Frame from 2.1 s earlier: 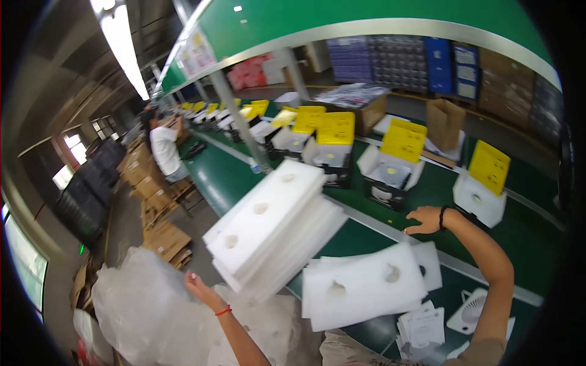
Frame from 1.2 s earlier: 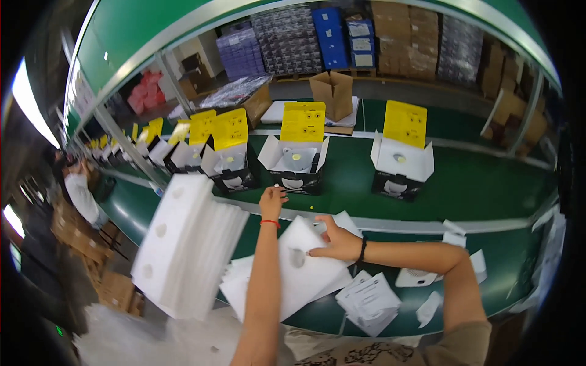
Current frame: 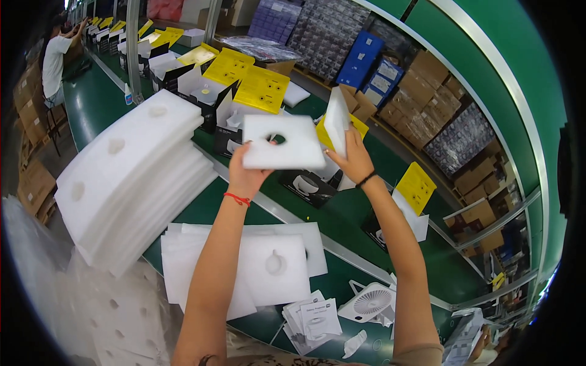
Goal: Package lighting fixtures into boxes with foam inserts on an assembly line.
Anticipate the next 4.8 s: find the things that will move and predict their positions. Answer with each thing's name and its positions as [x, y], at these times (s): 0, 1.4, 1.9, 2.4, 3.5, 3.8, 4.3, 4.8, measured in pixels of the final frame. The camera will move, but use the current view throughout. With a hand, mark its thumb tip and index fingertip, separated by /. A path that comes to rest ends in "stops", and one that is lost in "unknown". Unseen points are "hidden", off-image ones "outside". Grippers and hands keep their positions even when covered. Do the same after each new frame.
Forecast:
white square foam insert with hole: [337, 122] [346, 179] hidden hidden hidden hidden hidden hidden
white square foam insert with hole: [281, 142] [274, 139] [270, 140] [301, 153] [302, 163] [308, 171] [308, 171] hidden
white square foam insert with hole: [309, 250] [309, 250] [309, 250] [309, 250] [309, 250] [309, 250] [305, 230] [299, 151]
white instruction booklet: [320, 318] [326, 308] [361, 181] hidden [412, 224] stops
white instruction booklet: hidden hidden [379, 188] [346, 162] [315, 168] [384, 209] stops
left hand: [249, 145]/[263, 138] [237, 139]/[250, 133] [232, 146]/[244, 138] [272, 160]/[282, 151] [252, 147]/[265, 150] [253, 147]/[265, 151] [259, 149]/[270, 155] [275, 153]/[280, 150]
right hand: [325, 158]/[342, 130] [327, 299]/[330, 282] [383, 192]/[384, 185] [359, 163]/[354, 155] [310, 163]/[313, 155] [321, 192]/[331, 194] [312, 240]/[325, 222] [324, 155]/[323, 135]

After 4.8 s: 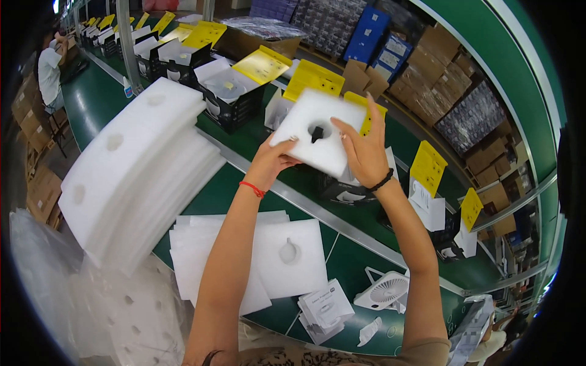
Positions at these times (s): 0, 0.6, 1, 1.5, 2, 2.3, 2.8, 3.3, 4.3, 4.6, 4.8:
white square foam insert with hole: [319, 133] [328, 104] [319, 129] [329, 141] [348, 150] [348, 150] [348, 150] [348, 150] hidden hidden hidden
white square foam insert with hole: [289, 254] [289, 254] [289, 254] [289, 254] [289, 254] [289, 254] [289, 254] [289, 254] [295, 85] [279, 91] [275, 104]
white square foam insert with hole: hidden hidden hidden hidden hidden hidden hidden hidden [241, 97] [212, 84] [210, 84]
white instruction booklet: [328, 306] [328, 306] [328, 306] [328, 306] [328, 306] [317, 301] [353, 193] [351, 143] stops
left hand: [291, 137]/[296, 132] [252, 128]/[276, 130] [254, 126]/[274, 129] [242, 124]/[258, 126] [234, 118]/[249, 119] [243, 116]/[257, 120] [232, 114]/[248, 119] [227, 109]/[243, 114] [209, 93]/[226, 91] [174, 91]/[191, 83] [172, 90]/[190, 83]
right hand: [348, 137]/[346, 115] [323, 132]/[332, 108] [305, 140]/[319, 131] [294, 143]/[311, 126] [316, 190]/[321, 183] [317, 307]/[321, 285] [356, 195]/[356, 180] [284, 187]/[298, 178] [311, 76]/[328, 66] [283, 77]/[295, 59] [260, 103]/[276, 91]

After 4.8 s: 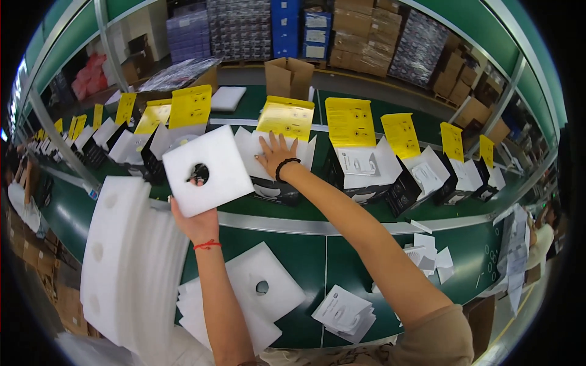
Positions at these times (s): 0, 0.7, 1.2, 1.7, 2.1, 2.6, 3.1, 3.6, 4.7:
white square foam insert with hole: [206, 172] [194, 163] [180, 165] [180, 167] [178, 151] [197, 135] [201, 139] [187, 143] [187, 143]
white instruction booklet: [341, 309] [341, 309] [292, 251] [276, 151] stops
white instruction booklet: hidden hidden [300, 304] [300, 304] [300, 304] [300, 304] [300, 304] [257, 300] [203, 136]
left hand: [173, 197]/[185, 180] [160, 182]/[173, 173] [153, 179]/[162, 171] [152, 185]/[164, 171] [151, 182]/[166, 174] [153, 183]/[167, 176] [145, 178]/[158, 173] [135, 178]/[147, 174] [126, 174]/[135, 172]
right hand: [256, 159]/[262, 138] [279, 237]/[287, 227] [286, 246]/[282, 227] [282, 141]/[277, 125] [208, 146]/[219, 118] [207, 133]/[203, 114] [200, 152]/[201, 137] [253, 296]/[236, 265] [194, 161]/[203, 146]

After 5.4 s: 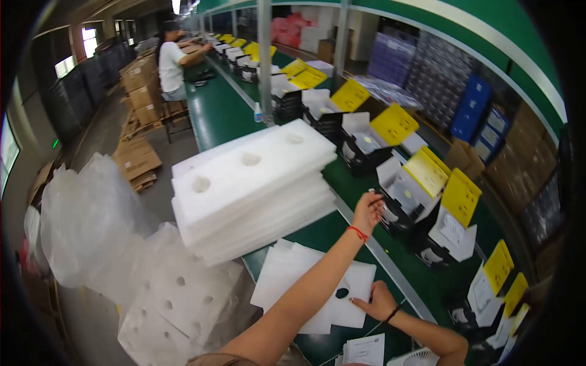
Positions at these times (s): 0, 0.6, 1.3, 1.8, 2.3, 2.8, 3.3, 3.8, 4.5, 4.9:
white square foam insert with hole: [346, 293] [369, 278] [427, 174] [409, 201] [410, 191] stops
white square foam insert with hole: hidden hidden [367, 166] [359, 163] [339, 149] [337, 142] [325, 134] hidden hidden hidden
white instruction booklet: [365, 350] [365, 350] [365, 350] [365, 350] [324, 313] [376, 220] [403, 186] [413, 189] stops
left hand: [370, 191]/[379, 196] [368, 182]/[380, 188] [339, 162]/[350, 160] [328, 159]/[341, 158] [322, 159]/[319, 150] [312, 138]/[328, 138] [304, 131]/[316, 134] unknown
right hand: [351, 302]/[369, 294] [376, 282]/[398, 257] [440, 168]/[444, 155] [402, 196]/[412, 189] [319, 302]/[336, 276] [375, 218]/[387, 207] [405, 192]/[411, 187] unknown

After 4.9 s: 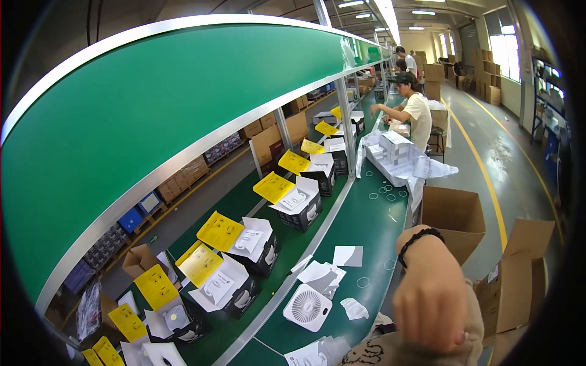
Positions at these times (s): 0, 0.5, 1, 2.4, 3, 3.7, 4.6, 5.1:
white square foam insert with hole: hidden hidden outside [177, 308] [173, 318] stops
white instruction booklet: [307, 356] [307, 356] [307, 356] hidden outside [162, 308] [174, 313] [178, 315]
right hand: [461, 336]/outside outside outside [178, 312]/[173, 301] outside [176, 315]/[172, 306] [174, 329]/[175, 310] [167, 329]/[165, 318]

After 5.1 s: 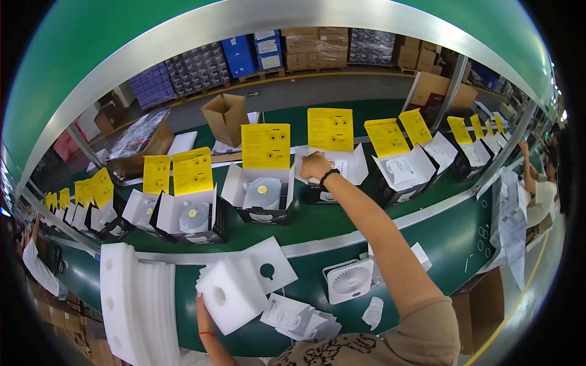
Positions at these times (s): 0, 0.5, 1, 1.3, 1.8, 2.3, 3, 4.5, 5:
white square foam insert with hole: [331, 169] [337, 148] [336, 168] [336, 168] [342, 174] [325, 180] stops
white square foam insert with hole: [268, 268] [268, 268] [268, 268] [268, 268] [268, 268] [268, 268] [223, 204] [249, 193] [249, 193]
small stack of white square foam inserts: [229, 293] [219, 293] [209, 292] [201, 290] [196, 289] [175, 287] [168, 286] hidden [135, 281]
white instruction booklet: [333, 167] [347, 150] [361, 131] [341, 161] [340, 172] [306, 181] stops
white instruction booklet: [286, 313] [286, 313] [286, 313] [286, 313] [286, 313] [286, 313] [286, 313] [286, 313] [193, 315]
left hand: [199, 295]/[205, 288] [192, 291]/[197, 283] [187, 290]/[190, 283] [180, 287]/[187, 281] [179, 284]/[183, 278] [182, 269]/[169, 251] [193, 261]/[187, 252] unknown
right hand: [305, 173]/[308, 161] [345, 136]/[347, 118] [370, 128]/[370, 118] [353, 156]/[354, 142] [330, 173]/[336, 156] [252, 252]/[254, 238] [234, 179]/[233, 162] [209, 334]/[215, 313] [204, 319]/[207, 313]

